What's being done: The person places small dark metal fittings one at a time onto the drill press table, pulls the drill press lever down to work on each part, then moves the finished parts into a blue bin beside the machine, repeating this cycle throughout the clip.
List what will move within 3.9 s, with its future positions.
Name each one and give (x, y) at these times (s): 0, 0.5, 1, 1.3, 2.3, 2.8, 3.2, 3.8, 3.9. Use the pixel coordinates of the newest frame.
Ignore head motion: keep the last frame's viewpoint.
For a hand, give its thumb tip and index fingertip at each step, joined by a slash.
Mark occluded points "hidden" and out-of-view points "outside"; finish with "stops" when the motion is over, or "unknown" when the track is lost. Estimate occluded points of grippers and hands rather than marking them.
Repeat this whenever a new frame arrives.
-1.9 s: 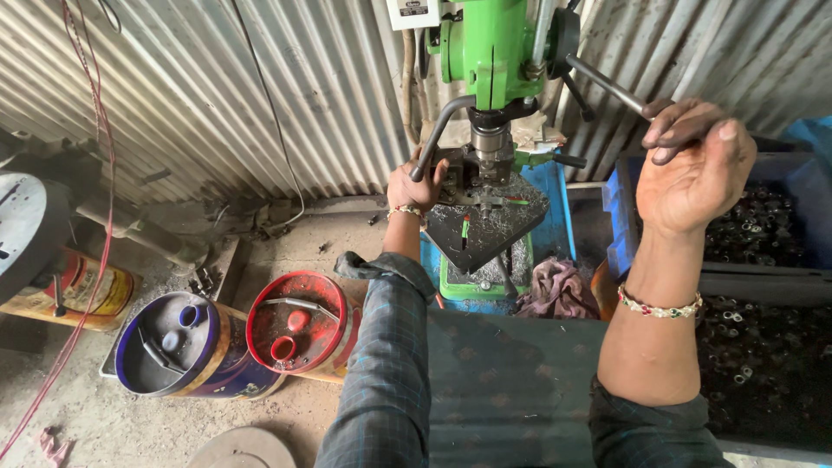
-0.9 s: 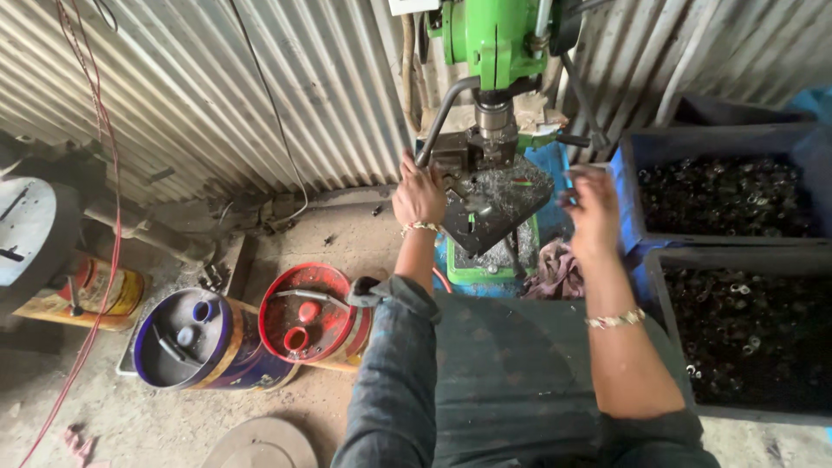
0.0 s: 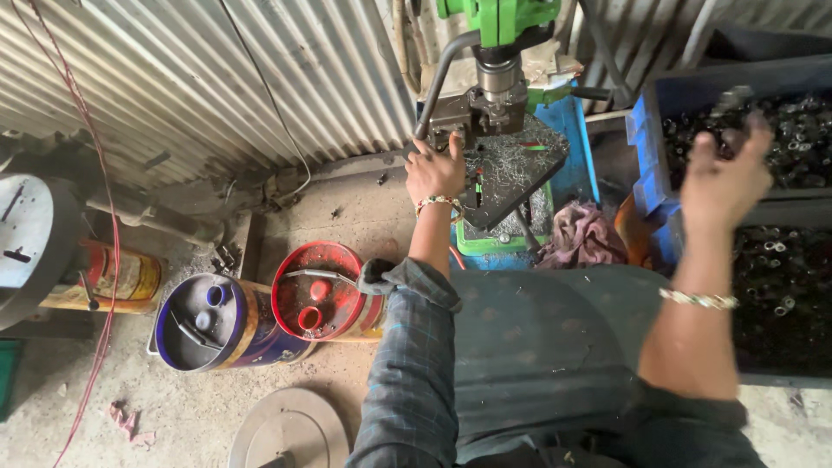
left hand: (455, 134)/(409, 138) (459, 132)/(411, 138) (462, 132)/(423, 142) (463, 130)/(424, 140) (459, 130)/(425, 142) (457, 124)/(426, 139) (460, 121)/(429, 136) (462, 113)/(432, 139) (463, 113)/(434, 140)
right hand: (693, 142)/(742, 122) (704, 308)/(778, 273) (706, 307)/(781, 249) (701, 309)/(764, 253) (698, 305)/(754, 253) (732, 301)/(746, 266) (728, 288)/(742, 264) (721, 279)/(747, 252) (730, 257)/(762, 245)

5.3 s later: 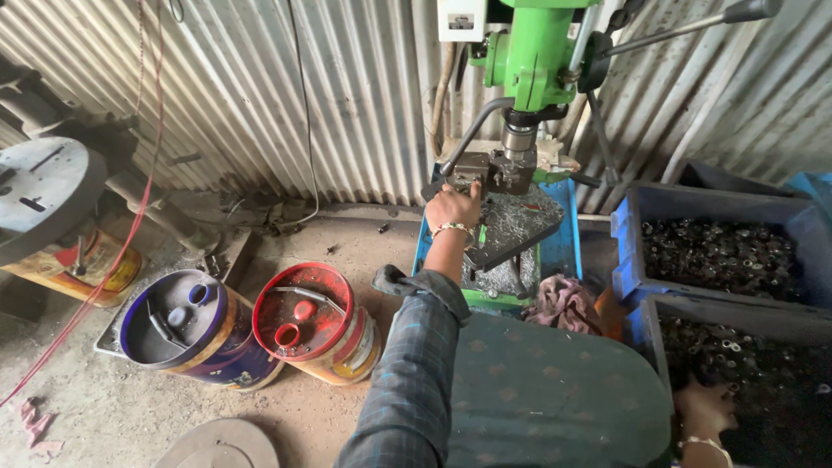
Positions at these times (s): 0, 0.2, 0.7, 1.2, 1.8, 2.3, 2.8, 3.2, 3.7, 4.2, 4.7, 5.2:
handful of dark metal fittings: hidden hidden hidden hidden hidden hidden (750, 399) (751, 398) (751, 393) (758, 393) (754, 401) (783, 410)
left hand: (478, 180)/(447, 193) (477, 182)/(447, 195) (475, 182)/(446, 194) (476, 184)/(445, 195) (476, 184)/(446, 198) (478, 186)/(446, 197) (486, 199)/(466, 184) (540, 240)/(496, 209) (592, 224)/(546, 192) (561, 235)/(559, 228) (475, 199)/(469, 198) (517, 198)/(469, 152)
right hand: (662, 372)/(691, 353) (657, 374)/(688, 355) (654, 367)/(692, 349) (658, 369)/(685, 352) (669, 370)/(685, 360) (660, 382)/(703, 363) (726, 366)/(778, 377) (721, 366)/(779, 371) (717, 364)/(773, 371) (723, 364)/(768, 361) (726, 368)/(767, 363) (769, 377)/(828, 378)

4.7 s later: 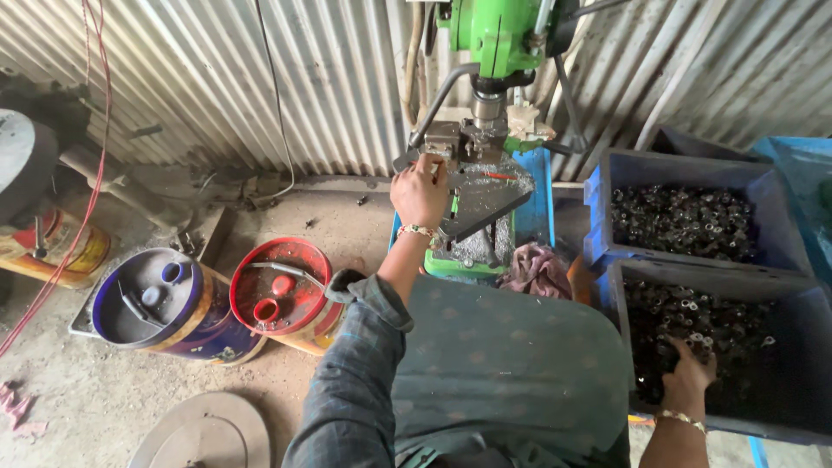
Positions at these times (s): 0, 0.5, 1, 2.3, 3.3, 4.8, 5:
handful of dark metal fittings: (695, 348) (717, 354) (594, 204) (476, 167) (477, 182) stops
left hand: (444, 168)/(439, 166) (486, 167)/(438, 120) (485, 207)/(457, 122) (473, 182)/(451, 126) (476, 205)/(454, 125) (456, 165)/(426, 135) (459, 161)/(435, 129)
right hand: (672, 320)/(708, 315) (708, 326)/(758, 325) (581, 195)/(615, 178) (465, 166)/(475, 155) (506, 171)/(519, 154) (526, 271)/(559, 242) (651, 336)/(689, 318)

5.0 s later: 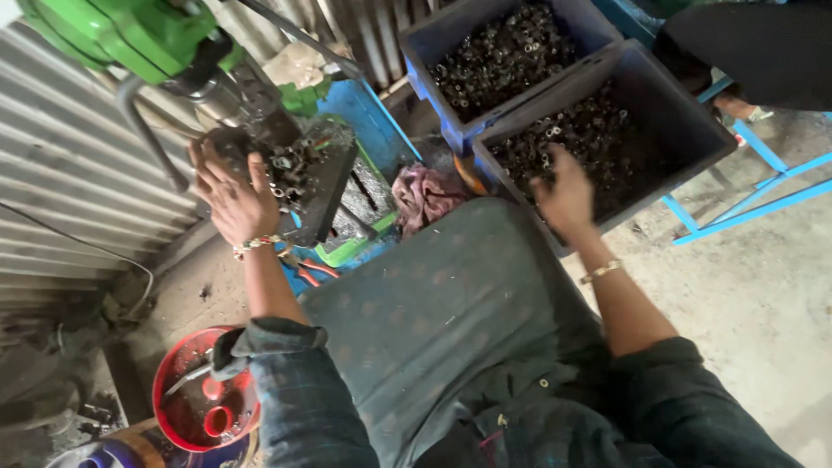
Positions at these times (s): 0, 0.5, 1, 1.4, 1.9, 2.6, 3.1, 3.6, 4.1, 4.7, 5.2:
handful of dark metal fittings: hidden hidden hidden hidden hidden hidden (570, 194) (404, 139) (200, 184) (205, 220) (201, 207)
left hand: (257, 152)/(203, 137) (252, 158)/(200, 140) (255, 156)/(199, 138) (261, 157)/(202, 138) (265, 152)/(199, 137) (308, 184)/(226, 131) (328, 228)/(286, 228) (344, 177)/(257, 185) (328, 186)/(281, 185) (340, 178)/(264, 192) (339, 180)/(260, 187)
right hand: (534, 181)/(551, 146) (548, 223)/(534, 196) (544, 232)/(528, 195) (541, 222)/(522, 198) (542, 227)/(525, 206) (536, 211)/(533, 200) (566, 154)/(572, 148) (425, 133)/(429, 102) (257, 174)/(253, 145) (283, 158)/(272, 157) (395, 115)/(385, 125)

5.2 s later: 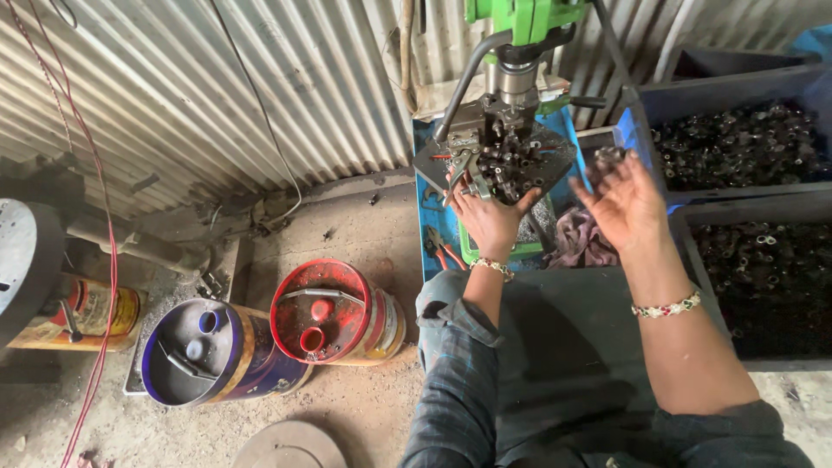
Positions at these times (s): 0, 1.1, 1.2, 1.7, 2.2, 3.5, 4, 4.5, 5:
small dark metal fitting: hidden hidden hidden hidden hidden hidden (580, 202) (599, 258) (598, 247)
left hand: (536, 193)/(468, 169) (504, 188)/(475, 172) (508, 184)/(472, 165) (501, 187)/(477, 179) (520, 201)/(484, 188) (521, 197)/(468, 159) (517, 196)/(462, 166) (494, 195)/(482, 182) (479, 120)/(426, 118)
right hand: (631, 157)/(614, 162) (509, 194)/(489, 168) (512, 185)/(493, 156) (500, 189)/(487, 164) (500, 173)/(505, 156) (505, 166)/(493, 155) (570, 215)/(566, 182) (577, 255)/(585, 237) (581, 245)/(586, 227)

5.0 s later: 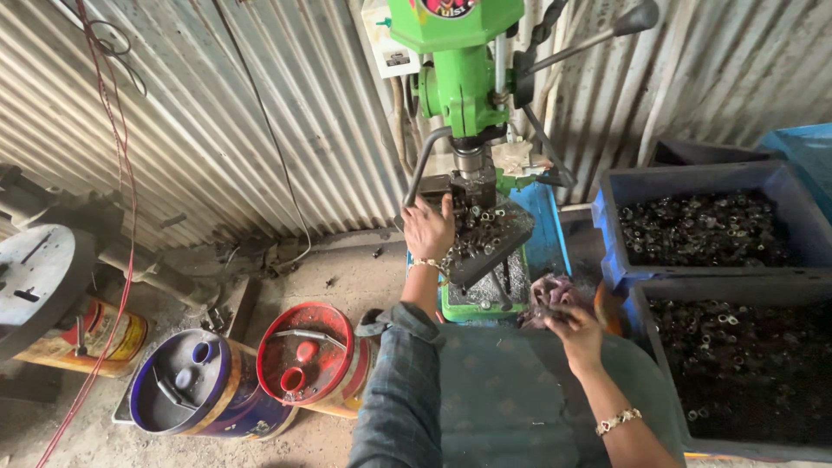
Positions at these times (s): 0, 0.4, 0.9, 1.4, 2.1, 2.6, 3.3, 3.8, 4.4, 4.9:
drill press feed lever: (572, 51) (572, 51) (572, 51) (572, 51) (572, 51) (554, 65) (548, 90) (551, 92) (550, 97) (549, 100)
small dark metal fitting: (554, 315) (504, 218) (490, 210) (485, 205) (478, 220) stops
left hand: (450, 193)/(407, 188) (451, 201)/(410, 186) (455, 202)/(413, 189) (454, 202)/(418, 194) (454, 194)/(437, 173) stops
right hand: (539, 311)/(545, 295) (490, 223)/(496, 211) (478, 214)/(492, 201) (471, 206)/(490, 195) (690, 142)/(704, 145) (657, 26)/(640, 54) (649, 69)/(626, 125) (650, 79)/(626, 134) (643, 92)/(623, 142) (637, 103)/(623, 151)

